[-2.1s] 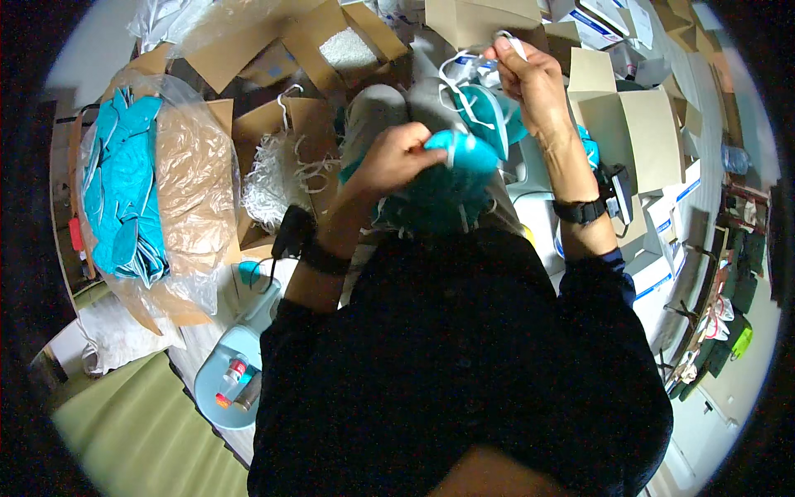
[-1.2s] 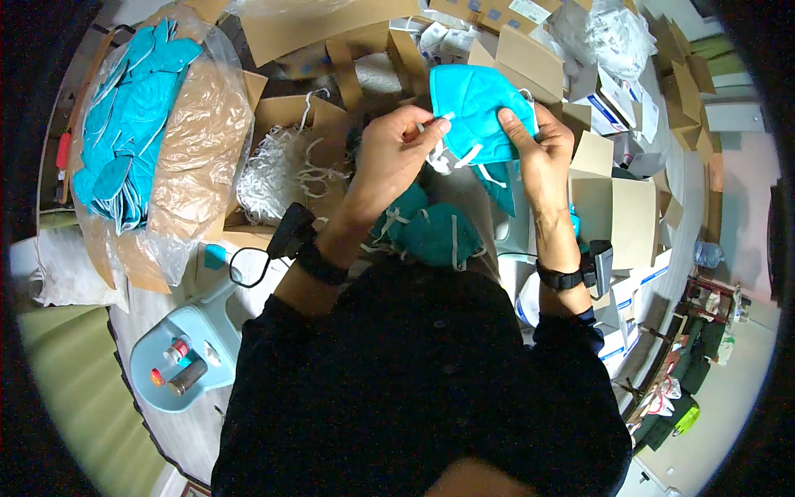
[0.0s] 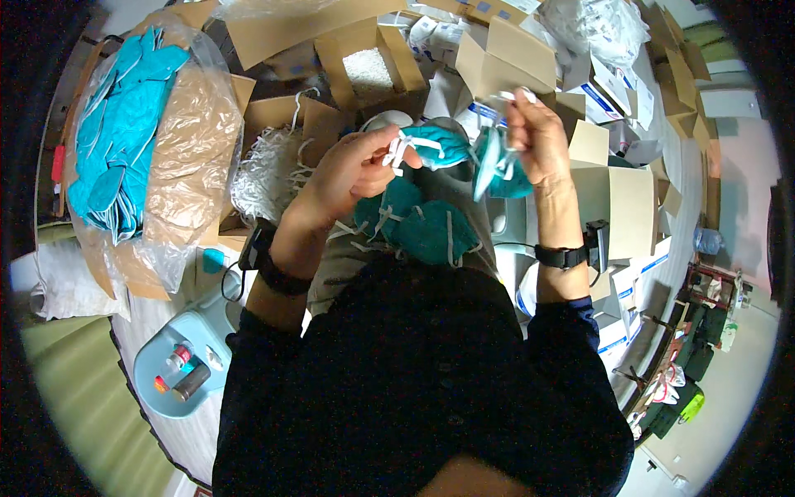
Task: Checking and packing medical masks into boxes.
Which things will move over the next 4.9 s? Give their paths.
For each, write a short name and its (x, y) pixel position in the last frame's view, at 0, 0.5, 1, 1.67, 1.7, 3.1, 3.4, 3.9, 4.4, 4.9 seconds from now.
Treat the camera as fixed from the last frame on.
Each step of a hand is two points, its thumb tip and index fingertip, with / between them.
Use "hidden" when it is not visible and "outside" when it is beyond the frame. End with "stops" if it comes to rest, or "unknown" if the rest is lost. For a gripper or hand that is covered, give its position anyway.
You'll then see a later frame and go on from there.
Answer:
bunch of teal masks: (501, 170) (448, 110) (477, 156) (473, 150) (474, 149) (506, 173) (500, 176) (495, 179) (489, 183) (432, 139)
teal mask with white straps: (435, 145) (441, 171) (433, 183) (445, 164) (448, 160) hidden hidden hidden hidden hidden
teal mask with white straps: (436, 232) (436, 232) (436, 232) (436, 232) (436, 232) (445, 109) (445, 83) (438, 160) (428, 130) (448, 177)
left hand: (391, 132)/(409, 163) (407, 155)/(407, 181) (392, 190)/(386, 220) (367, 166)/(370, 182) (362, 160)/(365, 175) (406, 121)/(410, 115) (402, 103)/(399, 94) (413, 159)/(430, 171) (402, 152)/(407, 152) (415, 187)/(422, 183)
right hand: (520, 92)/(508, 105) (417, 136)/(416, 139) (456, 100)/(464, 102) (493, 103)/(488, 126) (505, 100)/(497, 126) (529, 118)/(516, 122) (507, 118)/(491, 122) (513, 112)/(502, 112) (501, 129)/(490, 129) (476, 139)/(472, 131)

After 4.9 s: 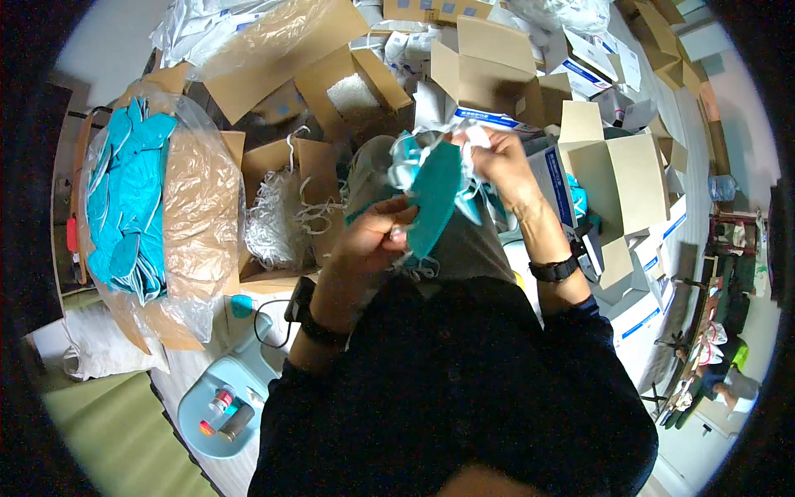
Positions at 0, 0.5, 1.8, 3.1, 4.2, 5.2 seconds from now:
bunch of teal masks: (416, 159) (491, 203) (456, 186) (468, 200) (456, 224) (467, 211)
teal mask with white straps: (434, 196) (437, 137) (384, 162) (411, 224) hidden hidden
teal mask with white straps: (398, 239) (398, 239) (398, 239) (398, 239) (440, 153) (430, 156)
left hand: (409, 209)/(415, 205) (420, 164)/(411, 158) (404, 171)/(409, 201) (378, 165)/(390, 169) (401, 180)/(402, 171) (264, 189)/(298, 224)
right hand: (459, 150)/(453, 142) (469, 136)/(469, 125) (429, 138)/(415, 127) (501, 138)/(491, 163) (468, 140)/(465, 143) (455, 139)/(457, 151)

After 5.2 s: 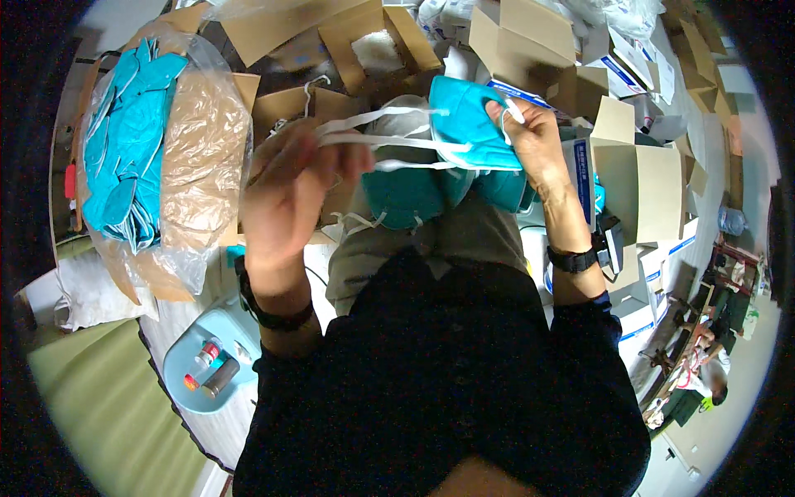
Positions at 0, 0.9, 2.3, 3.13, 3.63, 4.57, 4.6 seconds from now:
bunch of teal masks: (493, 188) (461, 149) (482, 141) (479, 173) (482, 173) stops
teal mask with white straps: (472, 123) (393, 118) (417, 178) hidden hidden hidden hidden
teal mask with white straps: (402, 196) hidden hidden (404, 198) (426, 154) (481, 101) (472, 109)
left hand: (276, 136)/(312, 180) (436, 153)/(427, 185) (392, 216)/(418, 211) (383, 179)/(373, 169) (396, 135)/(385, 109) (354, 222)/(379, 225) (322, 225)/(358, 234)
right hand: (492, 109)/(492, 122) (458, 131)/(455, 128) (503, 124)/(498, 133) (567, 133)/(554, 139) (470, 153)/(473, 142) (500, 103)/(502, 124) (497, 105)/(502, 128)

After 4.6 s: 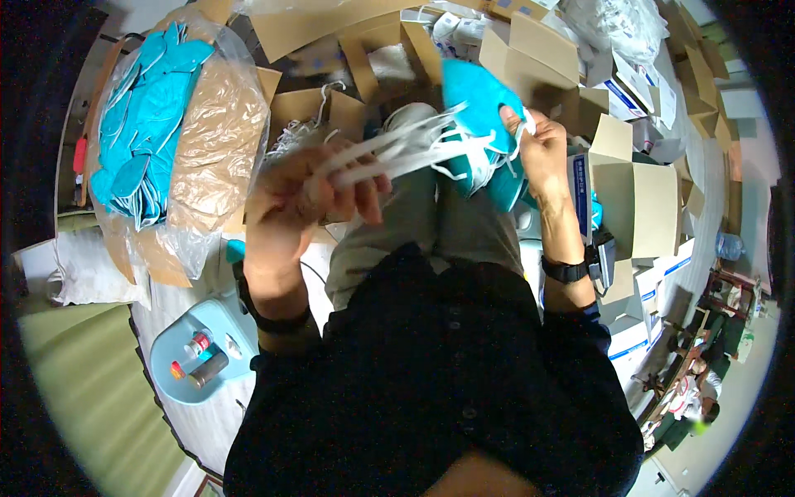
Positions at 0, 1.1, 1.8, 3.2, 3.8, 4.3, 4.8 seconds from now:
bunch of teal masks: (491, 174) (455, 179) (493, 163) (450, 175) (456, 188) stops
teal mask with white straps: (481, 104) (450, 239) (431, 254) hidden hidden hidden hidden
teal mask with white straps: hidden hidden hidden hidden (454, 183) (455, 187) (468, 202)
left hand: (345, 180)/(375, 197) (430, 224)/(411, 246) (348, 238)/(334, 263) (436, 150)/(413, 114) (445, 183)/(443, 151) (455, 188)/(451, 154) (459, 175)/(460, 184)
right hand: (503, 111)/(506, 133) (469, 216)/(483, 221) (502, 204)/(514, 215) (396, 267)/(386, 252) (462, 204)/(467, 175) (469, 197)/(466, 189) (469, 194)/(472, 191)

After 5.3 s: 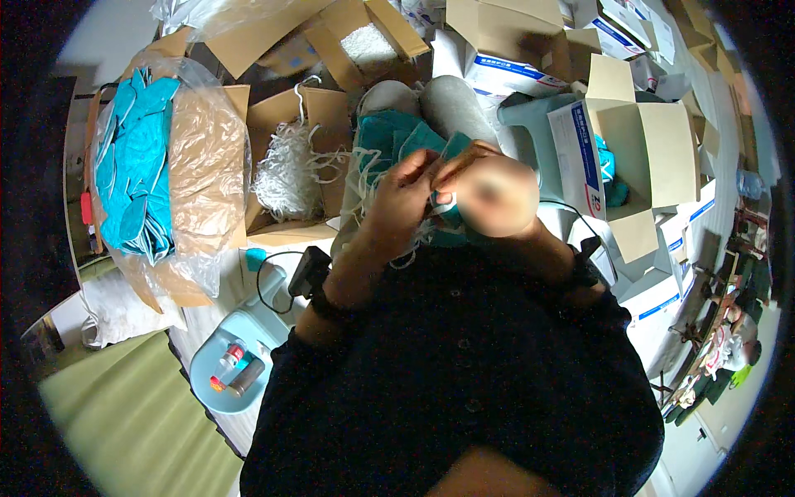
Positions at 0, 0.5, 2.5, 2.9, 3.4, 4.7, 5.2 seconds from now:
teal mask with white straps: (452, 180) (393, 106) (430, 144) (394, 130) (384, 118) (369, 257) (388, 265)
teal mask with white straps: hidden hidden hidden hidden hidden (389, 167) (441, 224)
left hand: (446, 173)/(449, 166) (351, 110)/(353, 118) (409, 161)/(401, 174) (383, 139)/(381, 149) (328, 132)/(325, 130) (365, 190)/(361, 186) (393, 213)/(389, 206)
right hand: (443, 193)/(449, 190) (459, 183)/(446, 155) (464, 114)/(467, 110) (412, 165)/(417, 156) (447, 175)/(452, 177) (477, 141)/(476, 142) (429, 205)/(421, 208)

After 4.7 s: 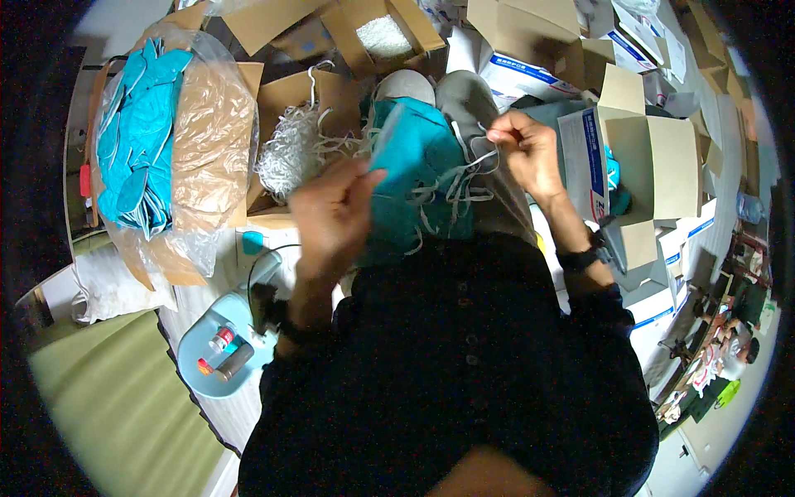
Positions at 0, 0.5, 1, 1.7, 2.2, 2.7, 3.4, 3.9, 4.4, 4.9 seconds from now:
teal mask with white straps: (379, 239) (398, 248) (353, 211) (289, 181) hidden hidden hidden hidden hidden hidden
teal mask with white straps: (404, 152) (454, 210) (366, 96) (289, 104) (324, 194) (325, 216) (401, 244) (391, 250) (380, 256) (390, 249)
teal mask with white straps: hidden hidden hidden hidden hidden hidden (419, 186) (416, 159) (443, 187) (450, 212)
left hand: (380, 171)/(376, 167) (407, 195)/(404, 187) (333, 138)/(325, 140) (249, 132)/(251, 123) (304, 141)/(322, 156) (332, 147)/(342, 141) (431, 180)/(422, 168) (403, 168)/(392, 171) (421, 190)/(415, 184) (400, 192)/(401, 180)
right hand: (490, 135)/(490, 136) (442, 191)/(434, 193) (441, 145)/(446, 135) (476, 177)/(453, 173) (379, 181)/(376, 174) (459, 210)/(461, 210) (433, 170)/(437, 176) (492, 146)/(487, 136) (473, 127)/(463, 120) (450, 187)/(447, 185)

